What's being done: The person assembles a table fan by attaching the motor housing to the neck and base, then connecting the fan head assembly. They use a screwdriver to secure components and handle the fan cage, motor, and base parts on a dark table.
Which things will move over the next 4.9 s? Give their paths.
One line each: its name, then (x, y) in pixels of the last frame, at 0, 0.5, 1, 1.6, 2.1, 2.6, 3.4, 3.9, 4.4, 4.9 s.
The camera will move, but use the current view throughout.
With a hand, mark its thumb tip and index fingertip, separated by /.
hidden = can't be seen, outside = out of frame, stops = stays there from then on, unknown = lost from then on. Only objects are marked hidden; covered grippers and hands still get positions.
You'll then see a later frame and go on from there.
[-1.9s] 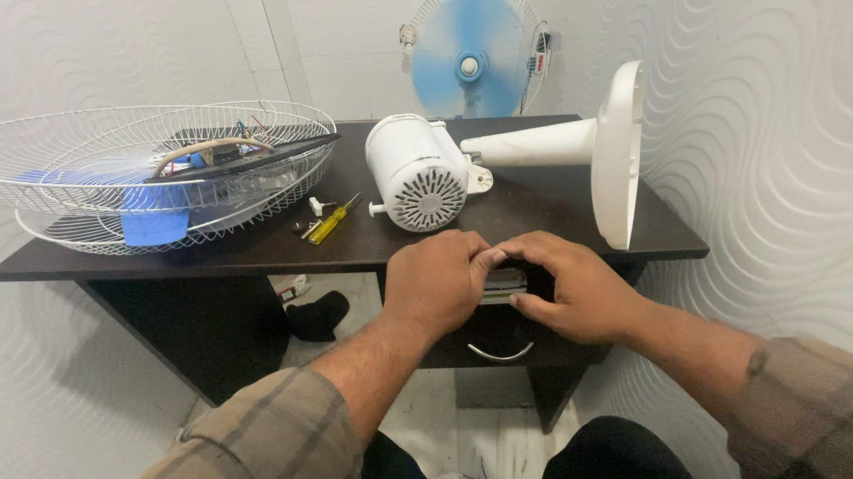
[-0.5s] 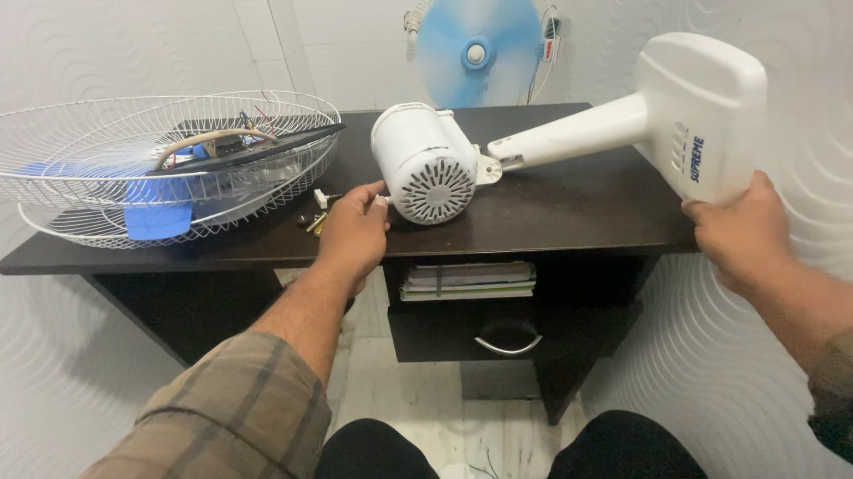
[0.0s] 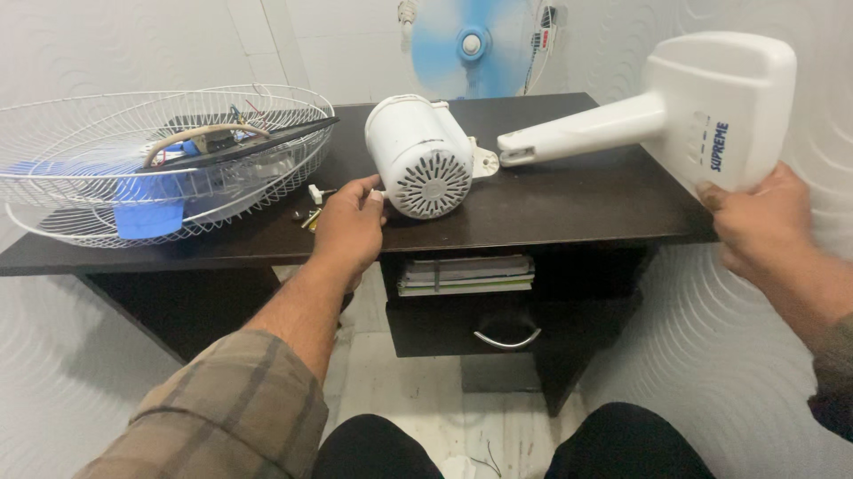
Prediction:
white fan base with neck: (677, 117) (683, 123) (681, 128) (679, 107) (701, 94) (691, 88) (683, 111) (677, 114) (680, 112) (685, 107)
left hand: (379, 192)/(383, 178) (384, 188)/(381, 171) (455, 178)/(421, 123) (425, 140)/(394, 113) (411, 120)/(390, 104) (408, 113)/(395, 102) (431, 177)/(404, 129) (430, 181)/(401, 130) (423, 173)/(397, 129) (413, 151)/(391, 117)
right hand: (702, 185)/(722, 162) (714, 193)/(724, 168) (711, 193)/(722, 169) (713, 174)/(732, 153) (722, 173)/(742, 142) (718, 171)/(725, 144) (703, 195)/(708, 173) (743, 133)/(738, 119) (736, 124)/(736, 81) (743, 107)/(766, 75)

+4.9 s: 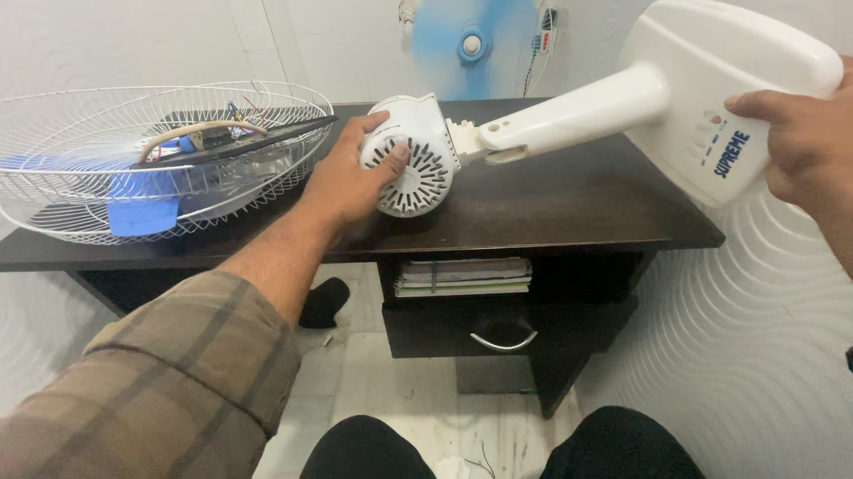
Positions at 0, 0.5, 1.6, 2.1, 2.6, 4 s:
white fan base with neck: (680, 98) (685, 92) (683, 114) (678, 116) (658, 81) (696, 113)
left hand: (405, 148)/(383, 114) (399, 138)/(381, 110) (423, 169)/(397, 126) (435, 173)/(402, 126) (428, 174)/(390, 128) (414, 146)/(395, 127)
right hand: (738, 98)/(760, 65) (736, 100)/(741, 84) (731, 95)/(743, 78) (718, 87)/(747, 74) (701, 133)/(716, 100) (756, 89)/(756, 67)

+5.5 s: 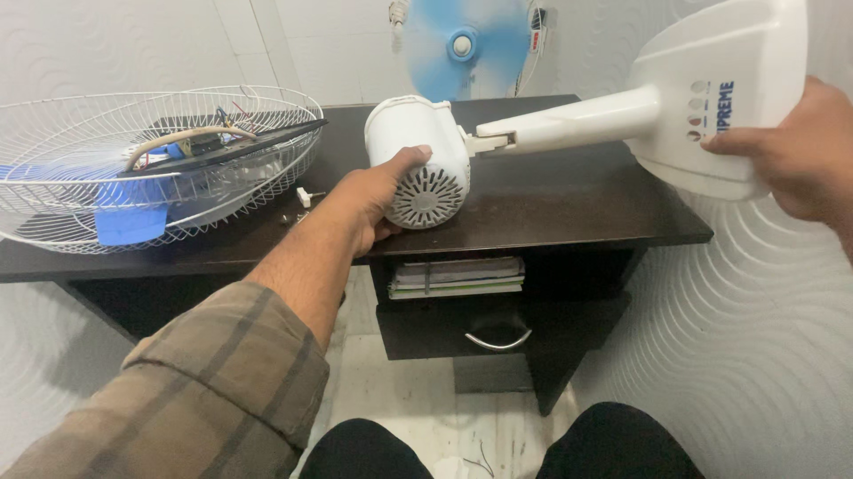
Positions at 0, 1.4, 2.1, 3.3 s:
white fan motor housing: (418, 161) (395, 152) (391, 145) (393, 138)
white fan base with neck: (672, 109) (661, 109) (651, 106) (650, 104)
left hand: (426, 152)/(416, 184) (419, 224)/(353, 165) (411, 213)/(355, 159) (434, 174)/(327, 129)
right hand: (710, 146)/(716, 106) (676, 191)/(678, 153) (683, 185)/(680, 150) (717, 88)/(798, 57)

